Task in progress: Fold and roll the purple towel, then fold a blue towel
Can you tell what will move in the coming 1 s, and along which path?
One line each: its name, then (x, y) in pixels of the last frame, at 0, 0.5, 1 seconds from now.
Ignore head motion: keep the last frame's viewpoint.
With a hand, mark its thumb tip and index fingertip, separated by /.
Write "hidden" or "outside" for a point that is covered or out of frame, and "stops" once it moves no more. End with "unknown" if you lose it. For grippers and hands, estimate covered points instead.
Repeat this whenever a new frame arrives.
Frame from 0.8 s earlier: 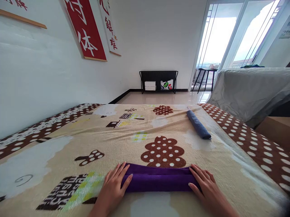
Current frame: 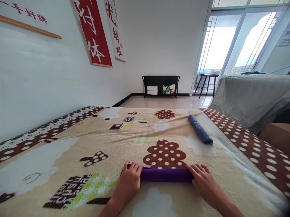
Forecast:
purple towel: (162, 175) (160, 170) (161, 168)
left hand: (138, 175)/(146, 168) (140, 176)/(144, 162) (132, 171)/(140, 163)
right hand: (196, 178)/(184, 166) (188, 178)/(181, 165) (192, 175)/(185, 162)

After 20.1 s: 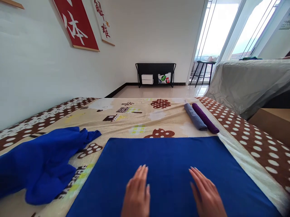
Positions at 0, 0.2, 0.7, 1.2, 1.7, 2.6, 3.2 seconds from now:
left hand: (149, 187)/(154, 169) (167, 185)/(172, 167) (132, 186)/(134, 168) (129, 179)/(130, 161) (137, 152)/(137, 141) (164, 150)/(165, 139) (141, 146)/(138, 137)
right hand: (187, 185)/(185, 168) (171, 182)/(166, 166) (207, 186)/(205, 168) (213, 176)/(216, 157) (192, 148)/(190, 139) (169, 148)/(164, 140) (193, 147)/(190, 138)

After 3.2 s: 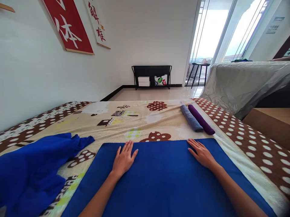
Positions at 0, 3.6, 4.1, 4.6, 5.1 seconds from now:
blue towel: (164, 180) (169, 180) (173, 180) (152, 129) (154, 174)
left hand: (136, 151)/(133, 142) (159, 129)/(157, 129) (94, 113)/(96, 106) (98, 89)/(100, 89) outside/(116, 212)

